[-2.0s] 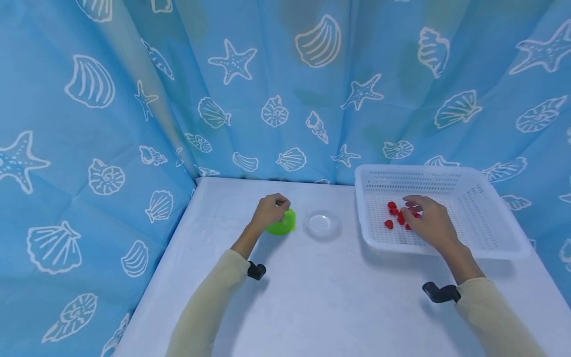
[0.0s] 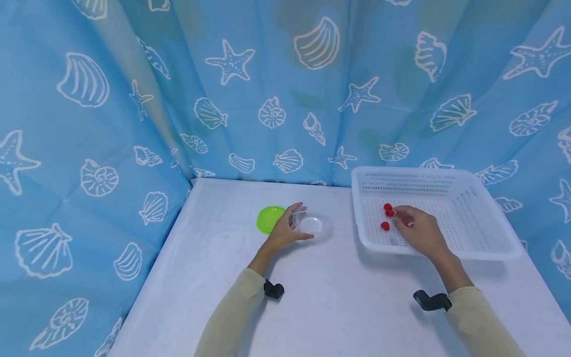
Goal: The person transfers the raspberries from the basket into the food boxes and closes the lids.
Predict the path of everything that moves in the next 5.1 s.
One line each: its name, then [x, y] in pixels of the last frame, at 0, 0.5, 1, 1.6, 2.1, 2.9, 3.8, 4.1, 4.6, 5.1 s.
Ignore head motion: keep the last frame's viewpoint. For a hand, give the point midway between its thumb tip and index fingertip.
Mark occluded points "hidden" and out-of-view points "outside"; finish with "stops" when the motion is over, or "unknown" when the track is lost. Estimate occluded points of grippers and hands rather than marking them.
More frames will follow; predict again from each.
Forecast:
red raspberry: [408, 212] [408, 212] [408, 212] [408, 212] [408, 212] [405, 212] [405, 211] [403, 200] [390, 188] [355, 187]
right hand: [394, 213] [393, 213] [405, 187] [411, 202] [404, 210] [401, 209] [401, 207] [399, 196] [391, 183] [356, 182]

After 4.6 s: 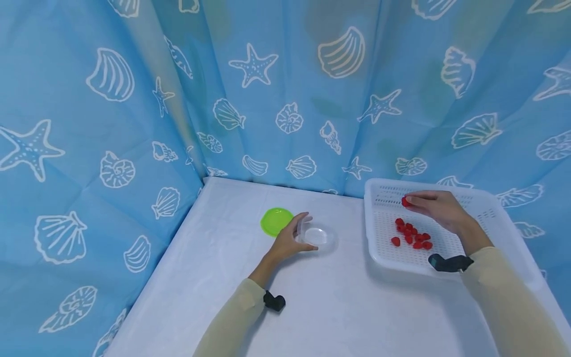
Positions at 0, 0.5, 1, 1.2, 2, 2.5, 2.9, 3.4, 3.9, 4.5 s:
red raspberry: [405, 201] [369, 198] [328, 212] [318, 215] [310, 228] [309, 235] stops
right hand: [406, 197] [370, 193] [331, 205] [322, 209] [312, 222] [311, 227] [313, 225] [326, 200] [373, 181] [406, 195]

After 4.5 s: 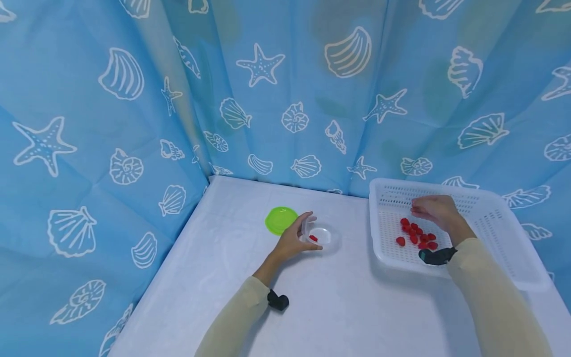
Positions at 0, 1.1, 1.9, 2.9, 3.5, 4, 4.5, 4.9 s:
red raspberry: [404, 222] [404, 222] [402, 220] [396, 209] [391, 201] [371, 197] [340, 203] [325, 212]
right hand: [411, 195] [401, 219] [400, 217] [399, 196] [394, 192] [372, 190] [341, 196] [326, 207]

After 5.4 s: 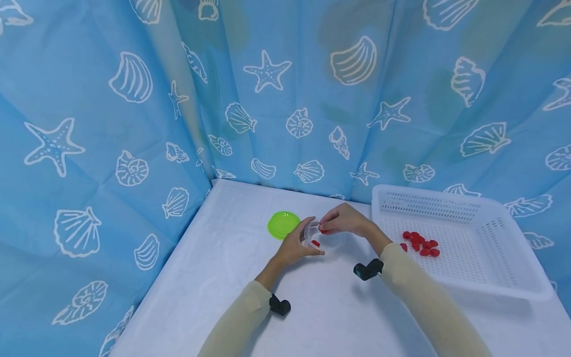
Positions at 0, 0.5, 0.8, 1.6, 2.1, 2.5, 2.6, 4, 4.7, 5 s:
red raspberry: [322, 229] [321, 235] [323, 236] [331, 238] stops
red raspberry: [434, 243] [434, 243] [434, 243] [434, 243] [434, 243] [434, 243] [434, 243] [434, 242] [427, 234] [427, 232]
right hand: [323, 223] [322, 232] [321, 233] [355, 202] [404, 202] [427, 221] [428, 223] [425, 239] [420, 225] [420, 218]

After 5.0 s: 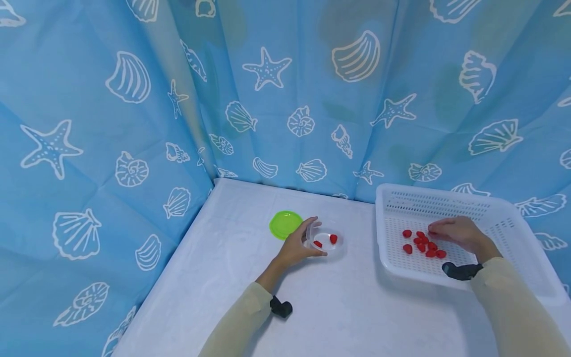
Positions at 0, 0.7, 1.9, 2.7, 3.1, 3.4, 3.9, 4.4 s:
red raspberry: [433, 233] [423, 210] [365, 199] [336, 214] [328, 229] [326, 235] [319, 236] [319, 236]
right hand: [426, 218] [419, 199] [366, 195] [337, 211] [330, 222] [326, 226] [328, 226] [352, 202]

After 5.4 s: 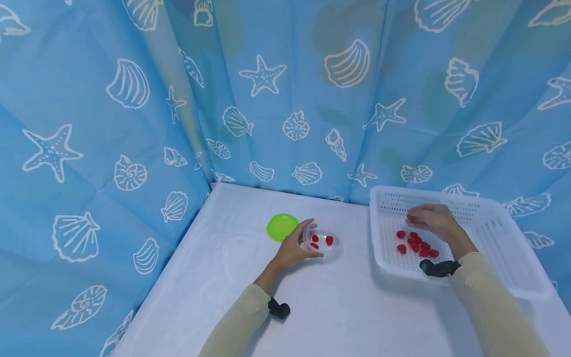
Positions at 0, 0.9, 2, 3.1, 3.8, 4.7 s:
red raspberry: [414, 235] [414, 235] [409, 233] [404, 227] [399, 212] [368, 199]
right hand: [407, 206] [412, 231] [405, 232] [403, 211] [399, 197] [370, 195]

